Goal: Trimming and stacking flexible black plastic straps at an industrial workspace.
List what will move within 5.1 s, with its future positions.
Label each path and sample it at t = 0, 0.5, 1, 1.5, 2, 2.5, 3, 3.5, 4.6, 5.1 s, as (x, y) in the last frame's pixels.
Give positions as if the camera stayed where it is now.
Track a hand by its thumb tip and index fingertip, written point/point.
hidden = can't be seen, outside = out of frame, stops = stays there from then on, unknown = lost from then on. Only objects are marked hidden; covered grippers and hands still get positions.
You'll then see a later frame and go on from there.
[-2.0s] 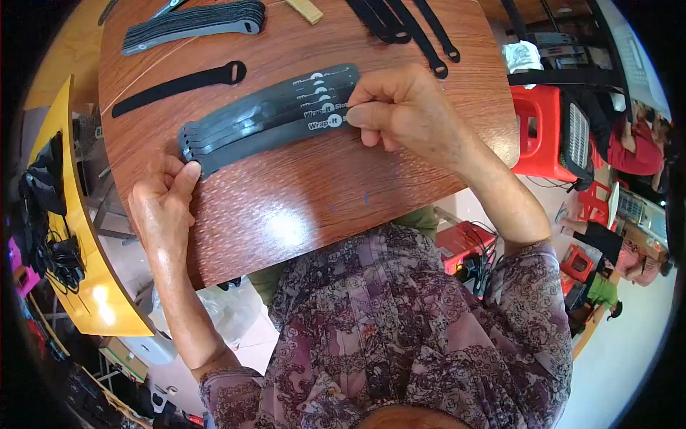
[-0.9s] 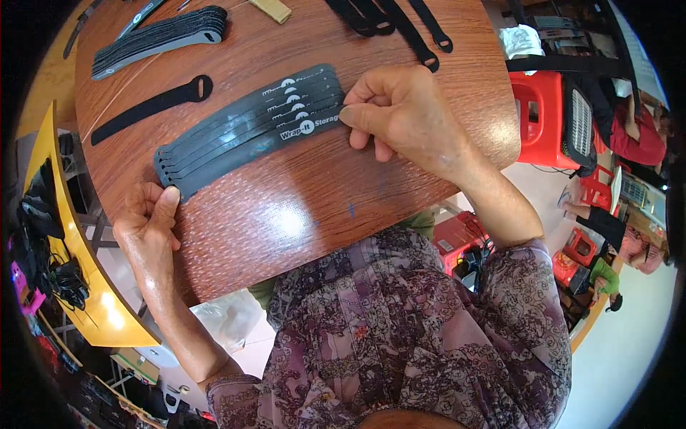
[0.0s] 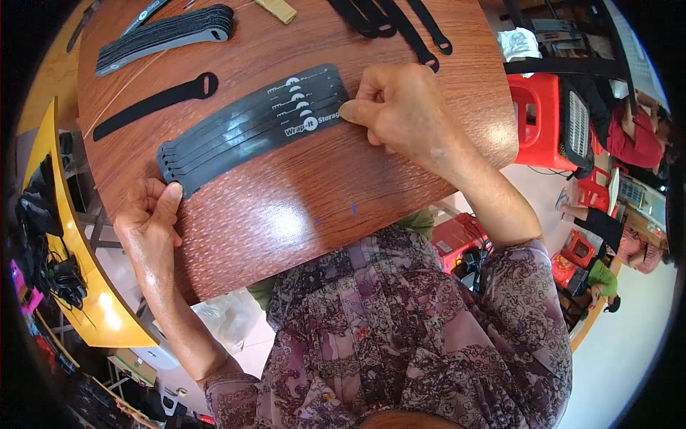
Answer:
black strap with white logo: (254, 150) (232, 163) (254, 135) stops
black strap with white logo: (154, 102) (154, 102) (154, 102) (141, 110) (110, 141) (125, 275) (244, 175) (251, 182) (250, 165) (248, 160)
left hand: (172, 183)/(170, 198) (180, 184)/(174, 194) (137, 164)/(141, 167) (201, 97)/(195, 74) (175, 99)/(160, 92) (144, 362)/(107, 335) (187, 231)/(183, 214) (218, 223)/(216, 208) (179, 203)/(180, 195) (174, 204)/(170, 187)
right hand: (349, 105)/(364, 110) (270, 205)/(228, 131) (346, 261)/(288, 224) (528, 339)/(526, 334) (497, 392)/(477, 396) (259, 403)/(179, 344) (210, 245)/(229, 217) (224, 216)/(247, 214) (188, 185)/(196, 177) (189, 179)/(198, 169)

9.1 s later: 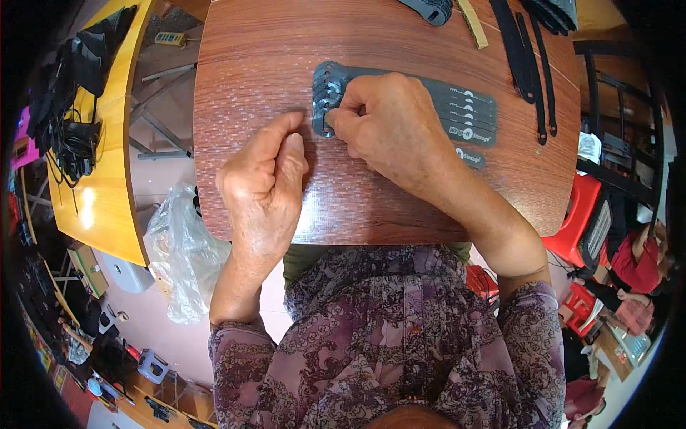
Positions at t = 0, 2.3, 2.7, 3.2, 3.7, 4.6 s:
black strap with white logo: (400, 140) (404, 130) (407, 130) stops
left hand: (295, 141)/(298, 122) (341, 123)/(315, 135) (346, 122)/(314, 133) (347, 123)/(312, 138) (342, 125)/(311, 136) (345, 125)/(312, 131)
right hand: (340, 111)/(353, 117) (451, 136)/(462, 139) (475, 138)/(474, 138) (482, 144)/(484, 140) (486, 145)/(507, 99) (481, 145)/(502, 104)

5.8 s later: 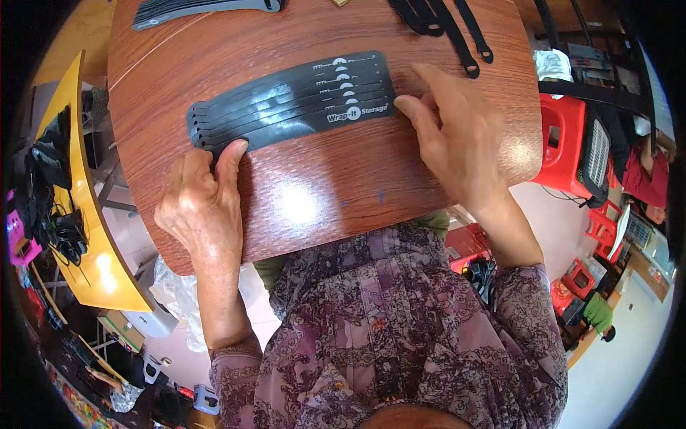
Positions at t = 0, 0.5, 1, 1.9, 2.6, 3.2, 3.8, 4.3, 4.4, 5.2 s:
black strap with white logo: (295, 127) (293, 127) (279, 127) stops
black strap with white logo: hidden hidden outside outside outside outside outside (309, 15) (299, 27) (222, 157)
black strap with loop end: (451, 29) (451, 29) (451, 29) outside outside outside hidden hidden hidden hidden
left hand: (238, 144)/(209, 169) (239, 140)/(213, 168) (236, 145)/(216, 172) (378, 42)/(398, 18) outside outside outside unknown
right hand: (400, 111)/(419, 73) (332, 198)/(315, 98) (365, 164)/(386, 92) (423, 32)/(417, 24) outside outside outside outside outside (205, 281)/(202, 215)

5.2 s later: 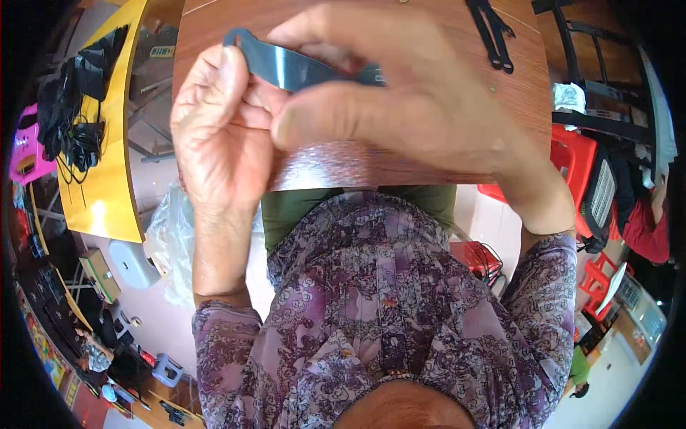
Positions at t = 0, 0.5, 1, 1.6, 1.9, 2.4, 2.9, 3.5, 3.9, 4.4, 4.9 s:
black strap with white logo: (302, 72) (318, 113) (322, 104) (326, 94) (328, 92) (329, 92) (331, 92) (329, 91) (326, 90) (331, 90) (325, 87)
left hand: (207, 53)/(234, 48) (266, 117)/(270, 124) (260, 110)/(264, 106) (253, 112)/(255, 95) (255, 111)/(259, 95) (255, 112)/(262, 95) unknown
right hand: (286, 119)/(293, 84) (299, 115)/(308, 115) (283, 107)/(293, 116) (278, 99)/(290, 110) (278, 92)/(286, 100) (282, 88)/(294, 98) (282, 87)/(295, 96) (277, 90)/(291, 100) (277, 90)/(290, 102) unknown

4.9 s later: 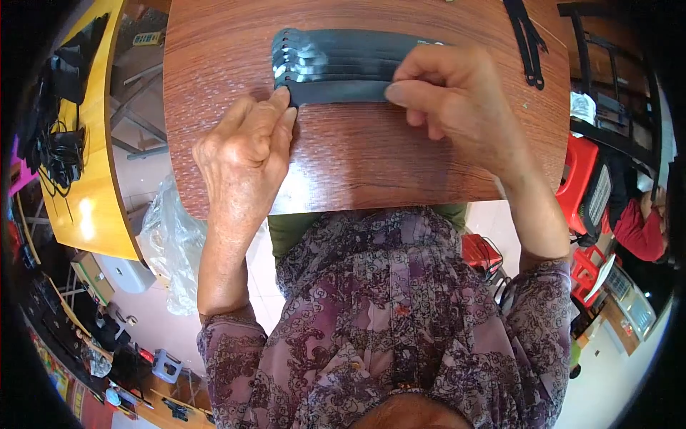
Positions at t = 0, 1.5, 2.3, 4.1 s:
black strap with white logo: (364, 91) (345, 100) (342, 103) (348, 94)
left hand: (287, 114)/(286, 96) (291, 100)/(273, 102) (288, 101)/(268, 104) (297, 99)/(277, 98)
right hand: (396, 91)/(404, 94) (467, 107)/(474, 74) (467, 104)/(476, 73) (515, 122)/(534, 106)

